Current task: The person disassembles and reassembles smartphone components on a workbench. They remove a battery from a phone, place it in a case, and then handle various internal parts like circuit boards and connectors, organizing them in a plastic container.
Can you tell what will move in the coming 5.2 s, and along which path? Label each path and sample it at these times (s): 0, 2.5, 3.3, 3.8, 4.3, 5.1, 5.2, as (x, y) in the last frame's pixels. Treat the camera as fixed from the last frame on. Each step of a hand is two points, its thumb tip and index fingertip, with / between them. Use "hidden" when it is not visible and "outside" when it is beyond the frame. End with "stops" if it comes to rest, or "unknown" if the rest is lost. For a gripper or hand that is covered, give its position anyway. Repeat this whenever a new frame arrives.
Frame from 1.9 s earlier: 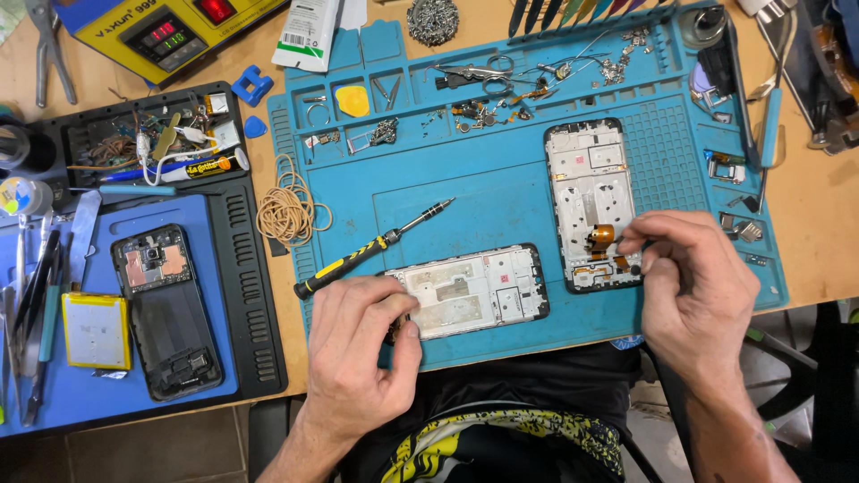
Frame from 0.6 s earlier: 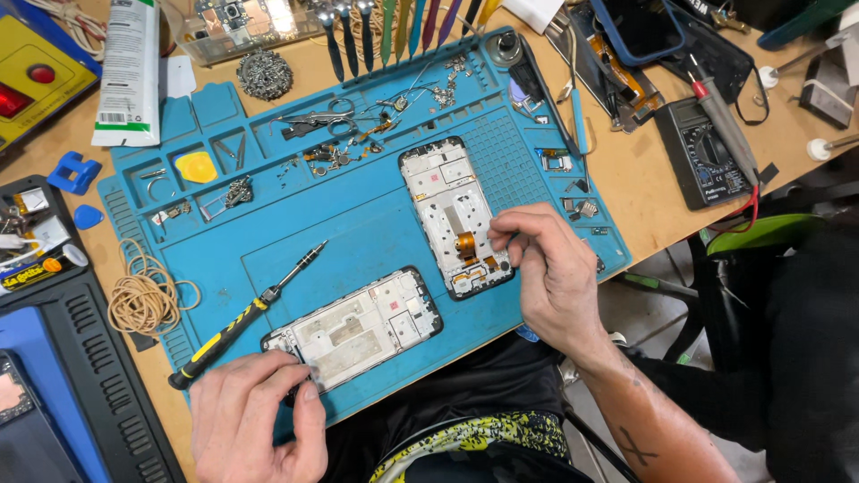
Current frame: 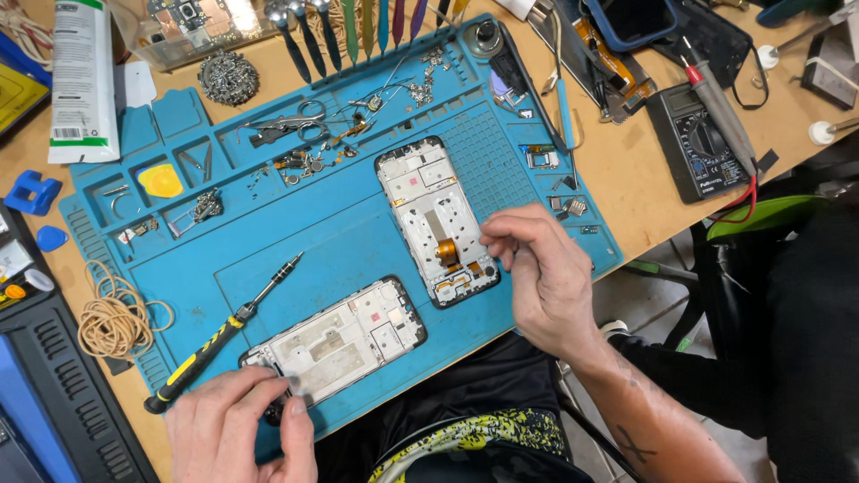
right hand: (529, 235)/(488, 232) (480, 260)/(444, 239) (490, 260)/(459, 248) (503, 269)/(480, 252) (500, 266)/(485, 260) (509, 277)/(496, 241) (501, 275)/(487, 245)

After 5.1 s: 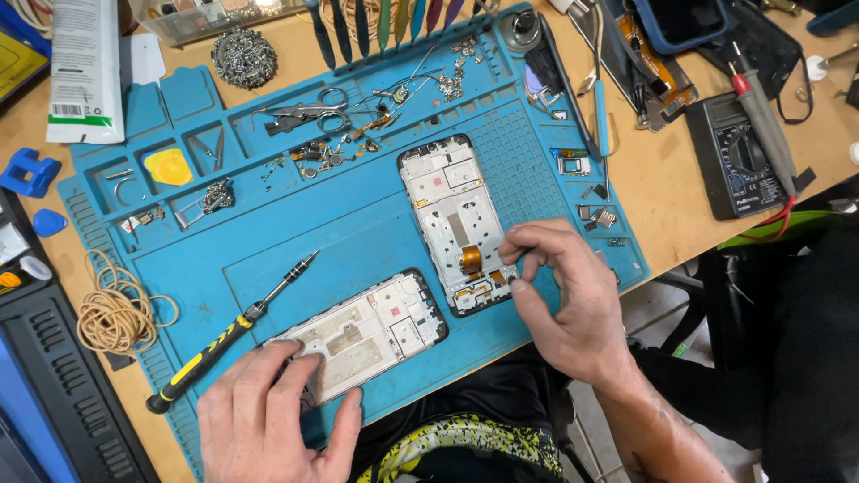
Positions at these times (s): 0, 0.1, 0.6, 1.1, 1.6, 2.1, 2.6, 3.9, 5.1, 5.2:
clear plastic container: (221, 13) (221, 13) (221, 13) (221, 13) (221, 13) (221, 13) outside (366, 376) stops
bunch of phone circuit boards with copper shields: (215, 7) (215, 7) (215, 7) (215, 7) (215, 7) (215, 7) outside (362, 373) (350, 402) (337, 416)
left hand: (355, 388)/(312, 357) (355, 385)/(312, 356) (353, 383)/(313, 357) (343, 386)/(301, 373) (344, 377)/(315, 372) (345, 380)/(315, 363) (352, 383)/(321, 362) (304, 431)/(276, 406) (309, 440)/(314, 418) (303, 454)/(317, 426)
right hand: (523, 277)/(513, 240) (515, 275)/(503, 244) (499, 256)/(488, 234) (493, 267)/(479, 244) (491, 272)/(484, 248) (486, 283)/(484, 251) (144, 13)/outside (384, 405)/(383, 329) (389, 424)/(390, 402) (398, 435)/(400, 386)

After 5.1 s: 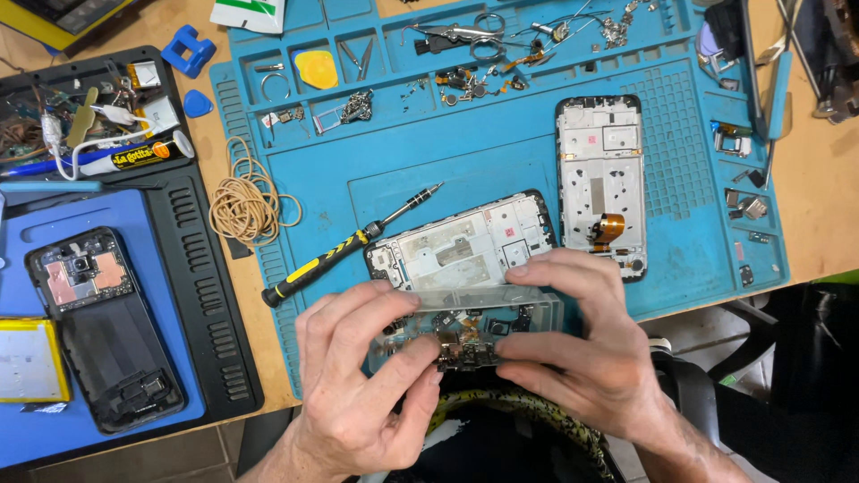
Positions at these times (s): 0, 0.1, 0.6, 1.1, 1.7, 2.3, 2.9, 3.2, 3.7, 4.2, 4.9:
clear plastic container: (466, 326) (463, 326) (463, 335) (460, 331) (462, 326) (460, 315) (463, 308) (465, 308) (463, 318) stops
bunch of phone circuit boards with copper shields: (450, 342) (438, 352) (395, 358) (377, 345) (379, 320) (350, 308) (346, 302) (349, 304) (354, 315) (357, 318) (354, 322)
left hand: (430, 363)/(432, 345) (427, 374)/(435, 354) (348, 370)/(351, 345) (338, 359)/(336, 335) (322, 354)/(333, 323) (277, 347)/(297, 315) (268, 345)/(290, 317) (269, 349)/(290, 317) (271, 356)/(297, 324) stops
right hand: (499, 369)/(498, 349) (511, 380)/(513, 335) (504, 385)/(517, 326) (484, 382)/(503, 322) (459, 347)/(467, 314) (412, 323)/(410, 325) (415, 313)/(416, 324) (414, 337)/(401, 340) (400, 334)/(407, 342) (426, 316)/(425, 334) (395, 333)/(420, 329)

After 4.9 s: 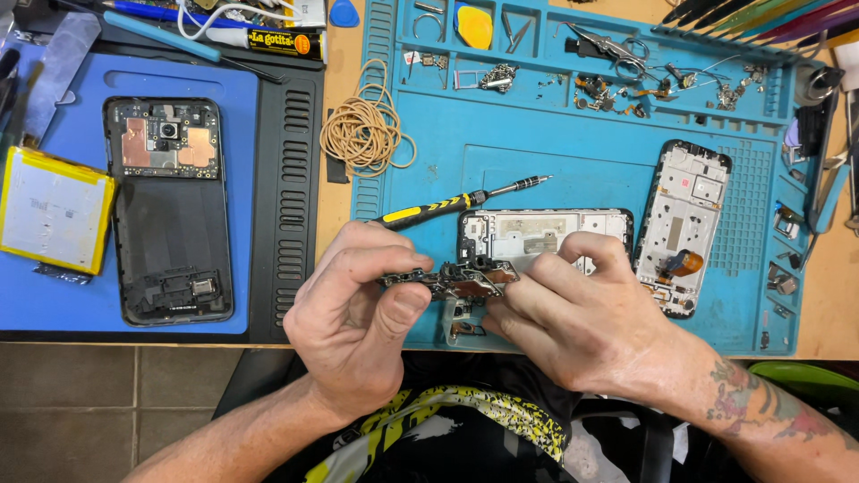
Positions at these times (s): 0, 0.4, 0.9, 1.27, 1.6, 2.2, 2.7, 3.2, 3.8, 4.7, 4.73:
clear plastic container: (526, 311) (526, 309) (525, 311) (520, 310) (521, 309) (524, 310) (525, 310) (535, 310) (545, 313) (594, 140) (593, 130)
bunch of phone circuit boards with copper shields: (450, 280) (451, 282) (453, 283) (449, 283) (448, 282) (451, 282) (451, 284) (457, 285) (540, 304) (574, 140) (572, 128)
small orange flex cable: hidden hidden hidden hidden hidden hidden hidden hidden (811, 291) (701, 314) (698, 317)
left hand: (414, 289)/(421, 267) (415, 290)/(422, 268) (415, 295)/(426, 272) (413, 293)/(424, 271) (412, 295)/(423, 272) (410, 293)/(421, 270) (412, 295)/(423, 272) (420, 296)/(427, 271) (536, 309)/(528, 305) (620, 182)/(600, 110) (615, 170)/(604, 99)
right hand: (484, 304)/(507, 306) (486, 308)/(517, 311) (490, 305)/(486, 302) (480, 301)/(475, 302) (481, 301)/(485, 312) (503, 305)/(505, 311) (488, 302)/(489, 306) (542, 329)/(538, 315) (848, 340)/(802, 327) (715, 319)/(708, 317) (716, 319)/(709, 316)

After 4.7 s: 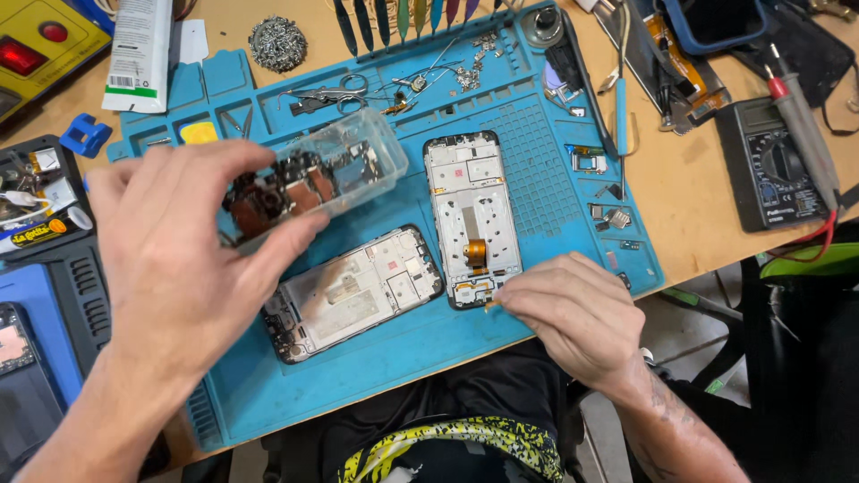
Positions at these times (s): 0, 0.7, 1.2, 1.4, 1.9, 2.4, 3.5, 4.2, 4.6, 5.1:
white phone midframe with grey adhesive patches: (352, 294) (352, 294) (352, 294) (352, 294) (352, 294) (352, 294) (352, 294) (353, 292) (356, 326) (328, 314)
clear plastic container: (311, 182) (339, 170) stops
bunch of phone circuit boards with copper shields: (289, 190) (326, 174) stops
small orange flex cable: (491, 305) (518, 302) (468, 325) (416, 349) (420, 363) (422, 362) (421, 364) (423, 366) (423, 357) (423, 344)
left hand: (326, 215)/(264, 168) (352, 200)/(309, 150) (318, 244)/(284, 187) (272, 353)/(247, 312) (333, 359)/(287, 298) (294, 356)/(262, 310) (289, 331)/(263, 303) (307, 360)/(262, 298) (290, 384)/(271, 353) (313, 413)/(256, 380)
right hand: (505, 301)/(504, 298) (523, 288)/(532, 301) (471, 318)/(486, 323) (415, 343)/(427, 348) (416, 357)/(430, 358) (419, 354)/(428, 352) (417, 354)/(433, 354) (419, 353)/(433, 355) (456, 370)/(469, 363) (407, 387)/(425, 374)

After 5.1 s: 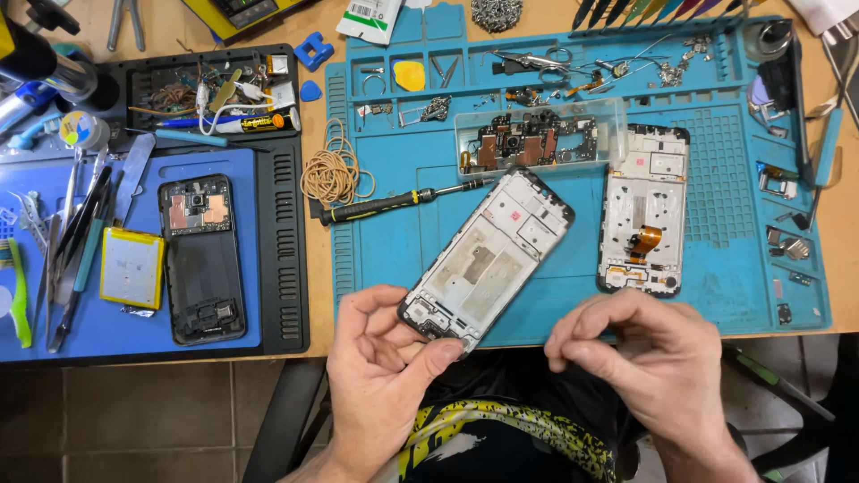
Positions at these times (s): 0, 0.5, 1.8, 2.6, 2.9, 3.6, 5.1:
white phone midframe with grey adhesive patches: (486, 262) (487, 270) (542, 252) (549, 240) (549, 240) (549, 240) hidden
small orange flex cable: (572, 315) (577, 303) (531, 325) (514, 315) (525, 313) hidden hidden
left hand: (453, 346)/(406, 302) (479, 354)/(424, 327) (523, 318)/(527, 295) (504, 305)/(500, 316) (517, 308)/(515, 314) (501, 301)/(500, 307) unknown
right hand: (565, 345)/(584, 339) (569, 322)/(563, 332) (543, 333)/(546, 346) (547, 352)/(536, 331) (545, 361)/(537, 342) (564, 320)/(546, 310) (485, 270)/(477, 249)

